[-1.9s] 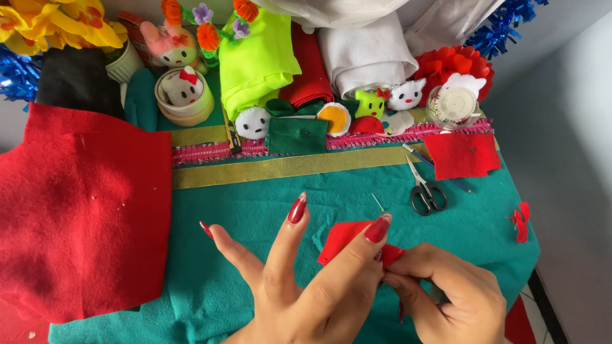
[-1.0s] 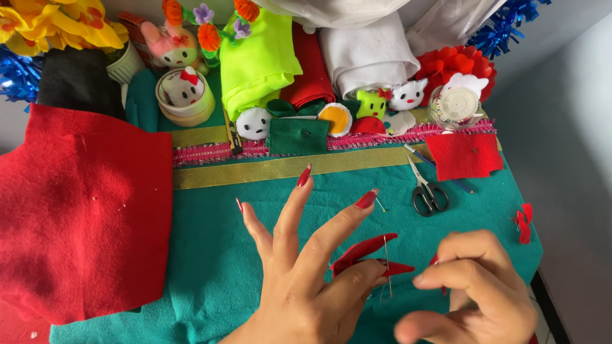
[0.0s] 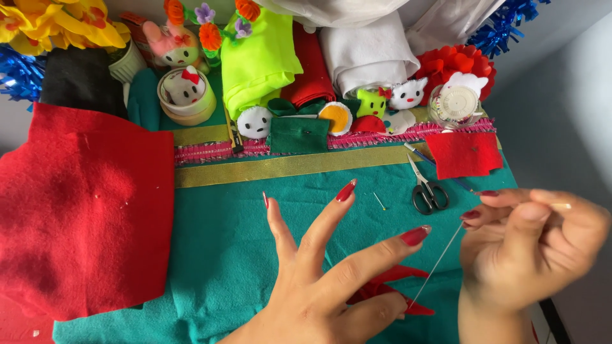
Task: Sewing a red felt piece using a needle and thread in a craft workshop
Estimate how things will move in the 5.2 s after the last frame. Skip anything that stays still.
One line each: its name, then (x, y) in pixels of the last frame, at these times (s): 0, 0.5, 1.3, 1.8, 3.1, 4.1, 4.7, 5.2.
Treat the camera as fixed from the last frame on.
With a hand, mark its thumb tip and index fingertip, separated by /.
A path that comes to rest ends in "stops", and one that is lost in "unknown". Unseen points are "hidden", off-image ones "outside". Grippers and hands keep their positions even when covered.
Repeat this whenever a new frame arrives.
small folded red felt piece: (386, 287) (387, 293) (381, 299) (381, 301) (386, 292) (375, 262) (373, 257) (367, 252)
sewing needle with white thread: (555, 205) (426, 309) (415, 309) (414, 309) (401, 315) hidden hidden (381, 277)
left hand: (411, 296)/(386, 313) (402, 300)/(383, 325) (399, 312)/(399, 316) (401, 310)/(395, 320) (400, 298)/(384, 320) (379, 269)/(369, 285) (378, 269)/(377, 276) (376, 265)/(370, 281)
right hand: (539, 205)/(546, 200) (445, 276)/(424, 282) (416, 286)/(413, 290) (420, 298)/(411, 294) (406, 282)/(395, 280) (410, 296)/(448, 314) (376, 303)/(373, 296) (380, 280)/(378, 278)

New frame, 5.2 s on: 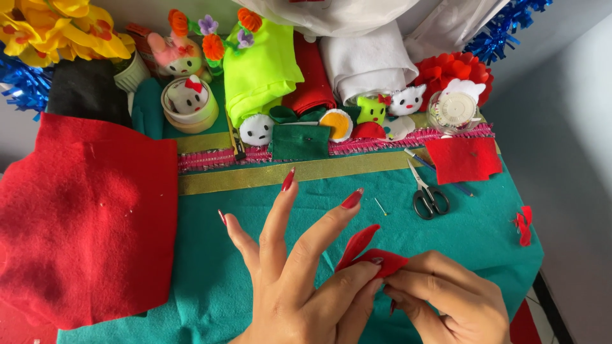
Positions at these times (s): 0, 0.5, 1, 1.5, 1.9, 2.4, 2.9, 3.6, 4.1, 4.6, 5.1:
small folded red felt piece: (371, 256) (366, 252) (370, 257) (375, 255) (376, 257) (379, 259) (382, 266) (383, 267) (383, 267) (379, 271) (388, 282)
sewing needle with white thread: (385, 281) (384, 281) (386, 286) (394, 306) (396, 300) (402, 296) (401, 300) (395, 305) (394, 303) (392, 279) (404, 276)
left hand: (381, 269)/(375, 285) (373, 264)/(368, 278) (370, 258)/(365, 284) (376, 259)/(372, 223) (375, 262)/(373, 228) (387, 261)/(376, 225) (376, 265)/(381, 227) (375, 265)/(381, 234) (369, 268)/(381, 235) (381, 268)/(384, 271) (373, 272)/(411, 250)
right hand: (385, 284)/(382, 282) (396, 276)/(384, 280) (388, 285)/(391, 283) (392, 309)/(436, 308) (392, 317)/(431, 310) (407, 320)/(445, 303) (405, 321)/(440, 302) (398, 319)/(438, 304) (392, 314)/(441, 305) (383, 322)/(445, 315) (412, 293)/(397, 283)

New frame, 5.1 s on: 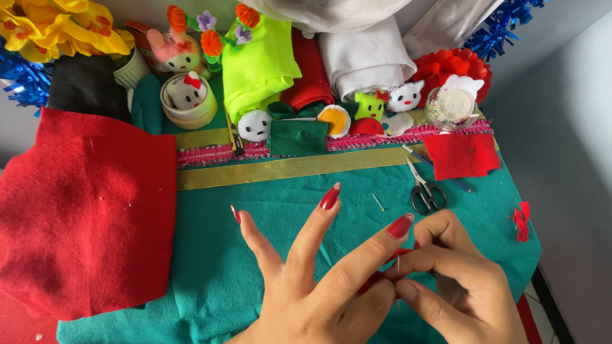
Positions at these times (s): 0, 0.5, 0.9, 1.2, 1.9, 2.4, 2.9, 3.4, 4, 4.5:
small folded red felt piece: (381, 272) (388, 288) (395, 291) (400, 282) (372, 263) (368, 264) (368, 269) (369, 271) (365, 272) (383, 289)
sewing needle with white thread: (398, 268) (483, 238) (523, 219) (472, 314) (392, 306) (462, 324) (416, 295) (422, 280) (412, 297) (412, 301)
left hand: (366, 263)/(403, 240) (378, 273)/(413, 259) (382, 276)/(421, 270) (388, 269)/(415, 257) (358, 260)/(375, 224) (366, 260)/(414, 247) (384, 280)/(415, 261) (391, 276)/(423, 256) (393, 268)/(418, 255) (377, 263)/(413, 250)
right hand: (405, 285)/(392, 275) (473, 240)/(470, 236) (522, 228)/(525, 231) (493, 334)/(499, 324) (405, 289)/(388, 284) (464, 331)/(452, 294) (431, 289)/(411, 273) (427, 282)/(409, 274) (424, 277)/(407, 275) (415, 289)/(407, 280)

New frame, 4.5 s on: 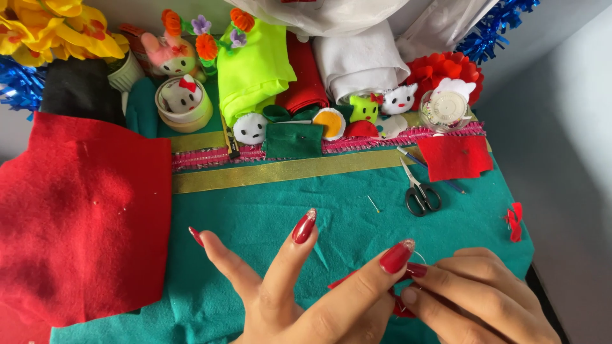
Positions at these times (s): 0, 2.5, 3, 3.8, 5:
small folded red felt piece: (378, 292) (364, 241) (366, 255) (364, 267) (368, 265)
sewing needle with white thread: (406, 304) hidden (376, 276) (377, 284) (378, 278)
left hand: (372, 267)/(407, 254) (360, 252)/(353, 268) (361, 265)/(354, 287) (341, 262)/(372, 225) (365, 255)/(366, 269)
right hand: (410, 292)/(401, 283) (386, 318)/(381, 317) (377, 287)/(379, 280) (378, 284)/(382, 289) (370, 321)/(393, 298)

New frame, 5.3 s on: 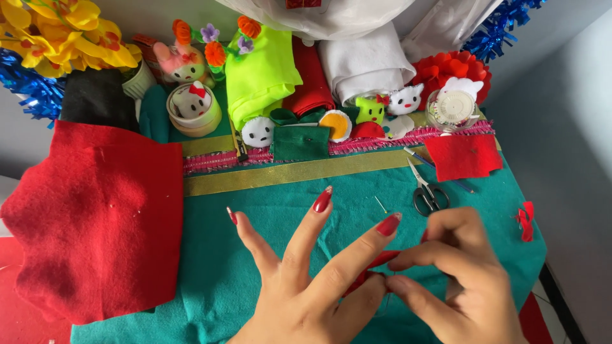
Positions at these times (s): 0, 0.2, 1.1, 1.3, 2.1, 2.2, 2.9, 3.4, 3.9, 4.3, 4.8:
small folded red felt piece: (371, 269) (377, 276) (387, 292) (391, 297) (395, 312) (395, 312) (393, 303) (389, 304) (387, 301) (376, 272) (367, 243)
sewing needle with white thread: (386, 274) (397, 267) (497, 234) (424, 321) (404, 318) (405, 319) (406, 323) (401, 327) (397, 316) (387, 299) (384, 282)
left hand: (364, 262)/(389, 238) (364, 264)/(392, 236) (369, 281)/(402, 255) (371, 288)/(402, 259) (366, 289)/(410, 270) (364, 289)/(410, 269) (360, 287)/(409, 268) (372, 288)/(411, 270) (376, 297)/(396, 260) (360, 272)/(370, 287) (365, 249)/(356, 263)
right hand: (397, 279)/(395, 267) (402, 268)/(402, 274) (484, 231)/(490, 238) (424, 307)/(433, 285) (410, 296)/(414, 296) (408, 296)/(425, 293) (406, 300)/(410, 300) (414, 302)/(417, 298) (436, 305)/(457, 307) (398, 304)/(390, 313) unknown

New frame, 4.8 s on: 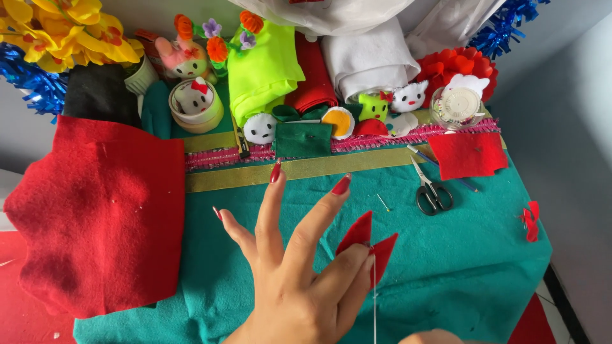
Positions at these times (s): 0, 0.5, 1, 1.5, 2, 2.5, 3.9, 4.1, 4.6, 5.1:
small folded red felt piece: (367, 245) (363, 238) (360, 245) (364, 236) (365, 234) (361, 240) (363, 253) (366, 254) (368, 265) (362, 274)
sewing needle with white thread: (384, 285) (382, 268) (379, 253) (380, 256) (378, 255) (373, 262) (371, 283) (371, 282) (376, 278) (380, 274)
left hand: (365, 251)/(356, 265) (363, 249)/(356, 259) (369, 257)/(364, 270) (369, 252)/(370, 256) (369, 253)/(374, 258) (368, 257)/(371, 260) (352, 266)/(354, 282) (354, 266)/(355, 285) (357, 262)/(353, 295) (356, 268)/(357, 299)

